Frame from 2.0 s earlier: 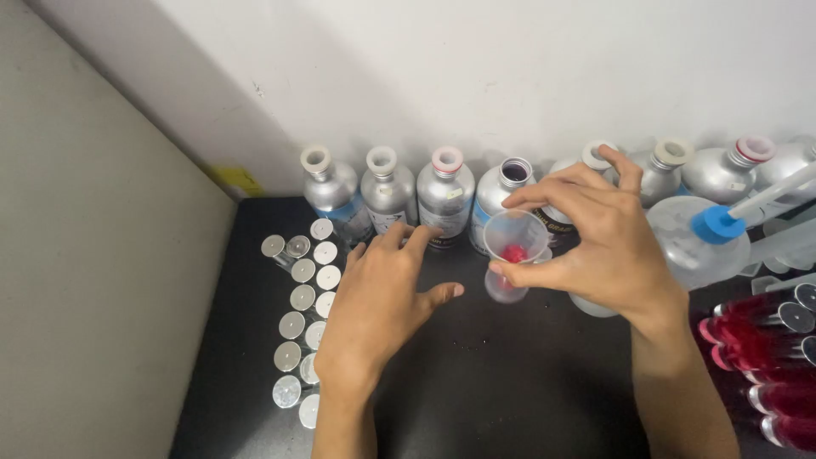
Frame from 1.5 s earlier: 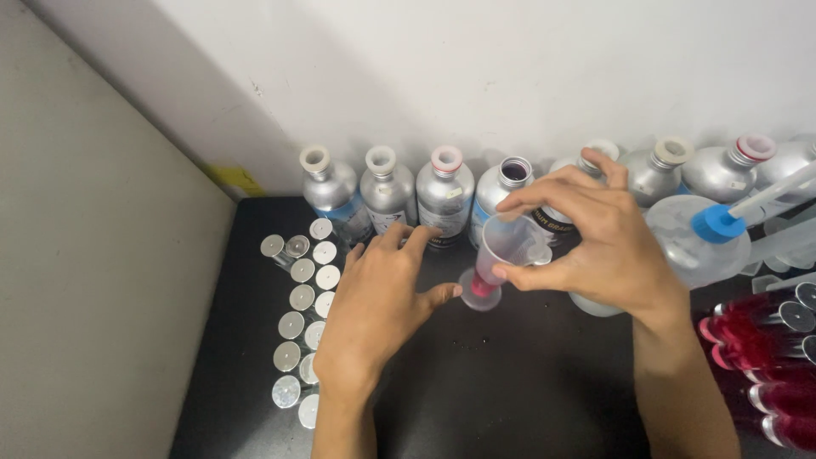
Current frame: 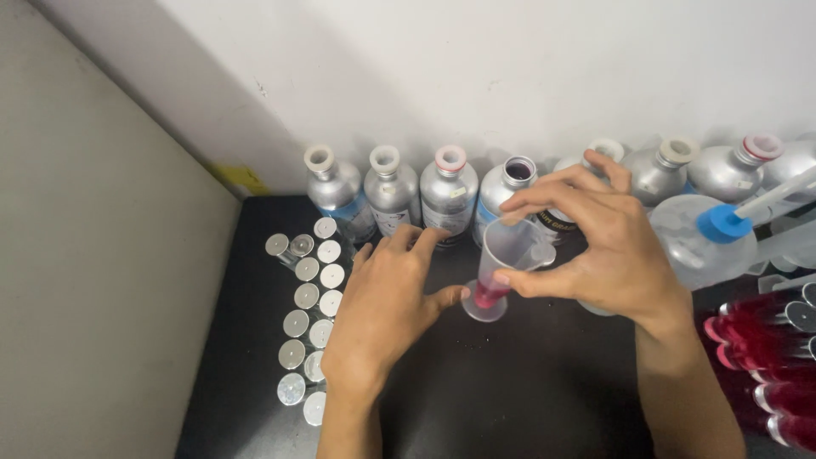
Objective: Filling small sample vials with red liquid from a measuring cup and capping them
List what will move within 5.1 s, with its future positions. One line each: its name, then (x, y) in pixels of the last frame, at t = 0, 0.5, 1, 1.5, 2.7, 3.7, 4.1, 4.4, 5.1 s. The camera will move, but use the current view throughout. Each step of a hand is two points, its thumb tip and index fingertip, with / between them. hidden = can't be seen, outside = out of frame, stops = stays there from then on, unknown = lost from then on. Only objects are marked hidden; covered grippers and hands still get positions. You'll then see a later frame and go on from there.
clear plastic measuring cup: (500, 269) (511, 245) (515, 257) (510, 245) (503, 245) (510, 266) (520, 265) (512, 271) (514, 244)
left hand: (465, 295)/(445, 237) (467, 297)/(445, 238) (469, 298)/(449, 239) (467, 298)/(445, 240) (466, 300)/(444, 241) (474, 309)/(451, 247) (475, 307)/(454, 248) (474, 293)/(459, 238) (463, 293)/(446, 239)
right hand: (494, 282)/(511, 211) (495, 272)/(517, 202) (495, 274)/(521, 197) (495, 271)/(515, 207) (495, 277)/(502, 205) (496, 286)/(517, 205) (504, 288)/(522, 213) stops

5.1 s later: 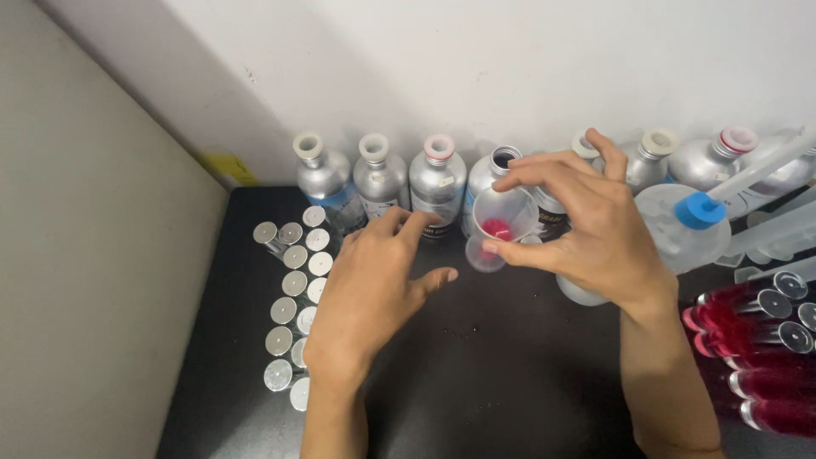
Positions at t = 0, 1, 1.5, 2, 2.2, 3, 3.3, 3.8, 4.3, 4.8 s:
clear plastic measuring cup: (500, 227) (493, 232) (482, 254) (495, 237) (492, 253) (486, 231) (488, 232) (491, 236) (479, 238) (489, 234)
left hand: (450, 277)/(434, 224) (451, 281)/(435, 224) (451, 275)/(430, 221) (459, 275)/(447, 224) (462, 278)/(448, 229) (470, 289)/(449, 241) (465, 295)/(445, 239) (459, 293)/(442, 240) (450, 291)/(432, 238) (450, 291)/(432, 237)
right hand: (485, 250)/(502, 194) (476, 259)/(493, 197) (473, 273)/(486, 202) (472, 256)/(495, 196) (472, 268)/(495, 200) (465, 249)/(495, 203) (469, 252)/(497, 201) (468, 251)/(497, 200) (468, 258)/(477, 192) (470, 263)/(488, 204)

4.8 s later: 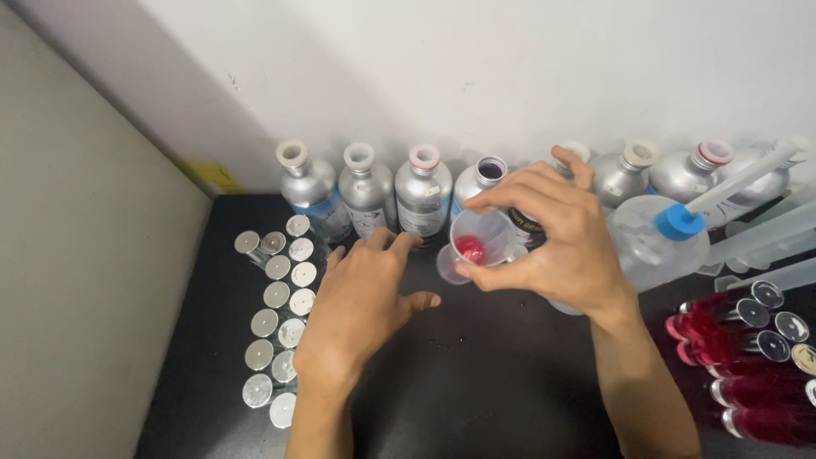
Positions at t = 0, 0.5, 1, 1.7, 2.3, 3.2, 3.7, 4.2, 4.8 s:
clear plastic measuring cup: (473, 245) (473, 245) (473, 247) (470, 248) (465, 245) (496, 240) (487, 246) (476, 253) (469, 256)
right hand: (454, 273)/(471, 214) (457, 270)/(473, 215) (457, 273)/(473, 218) (454, 276)/(470, 223) (446, 266)/(465, 215) (482, 259)/(500, 204) (470, 271)/(483, 216) (458, 284)/(469, 226) (451, 285)/(462, 225)

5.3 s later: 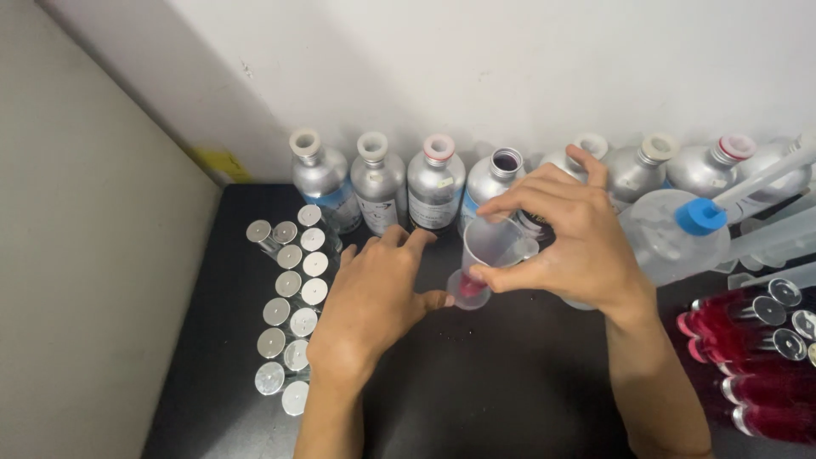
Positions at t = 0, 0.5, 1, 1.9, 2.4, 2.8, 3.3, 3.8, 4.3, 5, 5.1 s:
clear plastic measuring cup: (485, 259) (480, 253) (485, 247) (499, 238) (500, 252) (500, 233) (500, 234) (494, 254) (484, 251) (488, 239) (485, 233)
left hand: (448, 302)/(430, 241) (452, 303)/(434, 240) (448, 303)/(430, 241) (453, 280)/(440, 224) (450, 275)/(438, 221) (452, 277)/(441, 223) (453, 278)/(439, 226) (451, 281)/(438, 226) (447, 281)/(436, 226) (448, 289)/(434, 226) (447, 289)/(435, 227)
right hand: (471, 276)/(486, 221) (472, 276)/(487, 221) (471, 271)/(486, 217) (477, 266)/(493, 210) (485, 268)/(502, 211) (480, 249)/(505, 196) (477, 252)/(502, 201) (474, 272)/(491, 216) (476, 265)/(487, 211) (469, 258)/(483, 205) (466, 252)/(489, 202)

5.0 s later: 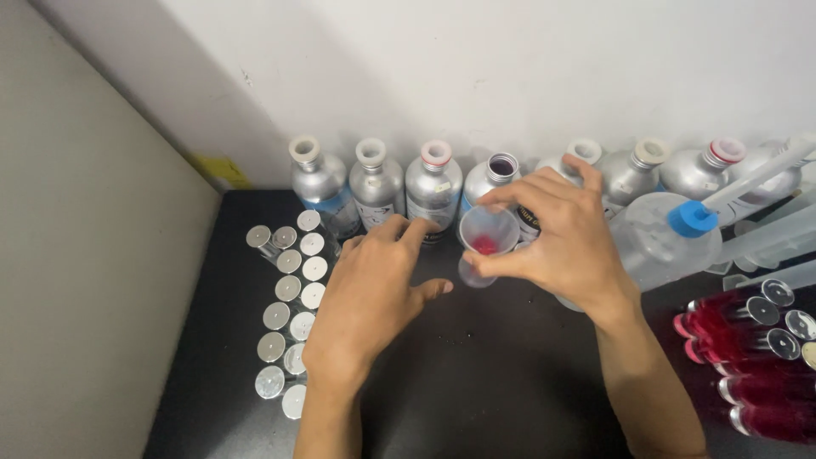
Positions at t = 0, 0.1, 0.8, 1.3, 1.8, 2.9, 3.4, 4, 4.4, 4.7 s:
clear plastic measuring cup: (486, 242) (483, 236) (479, 261) (486, 243) (496, 246) (504, 238) (502, 241) (502, 244) (512, 254) (517, 238)
left hand: (447, 292)/(432, 230) (446, 292)/(433, 231) (443, 294)/(429, 232) (449, 294)/(437, 233) (447, 296)/(436, 234) (453, 299)/(439, 240) (454, 299)/(440, 239) (458, 285)/(433, 209) (491, 289)/(453, 200) (483, 289)/(449, 205)
right hand: (467, 261)/(481, 209) (465, 255)/(486, 206) (466, 273)/(485, 223) (469, 263)/(489, 209) (470, 268)/(492, 212) (480, 255)/(505, 208) (478, 259)/(504, 208) (483, 264)/(504, 210) (497, 277)/(510, 218) (495, 268)/(517, 207)

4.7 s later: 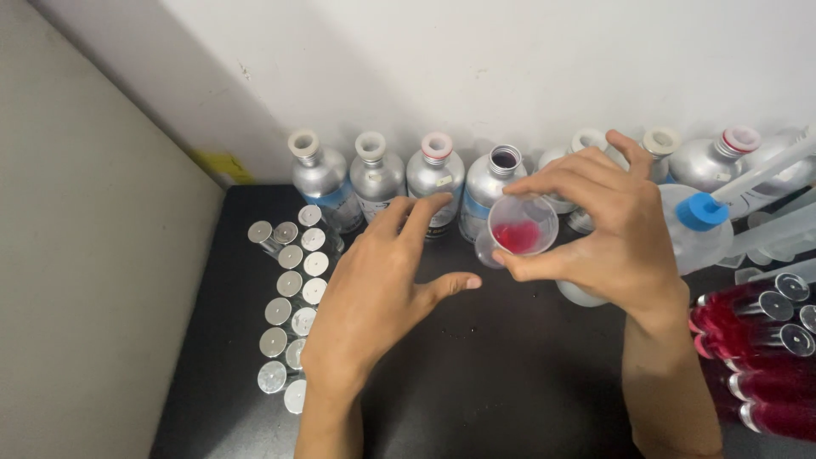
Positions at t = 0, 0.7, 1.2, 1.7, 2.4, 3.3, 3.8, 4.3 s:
clear plastic measuring cup: (516, 232) (512, 239) (511, 235) (506, 249) (505, 235) (507, 237) (505, 241) (511, 233)
left hand: (481, 285)/(446, 199) (474, 284)/(443, 206) (473, 285)/(445, 209) (471, 287)/(443, 212) (468, 288)/(443, 215) (462, 289)/(443, 219) (462, 289)/(443, 219) (459, 283)/(435, 218)

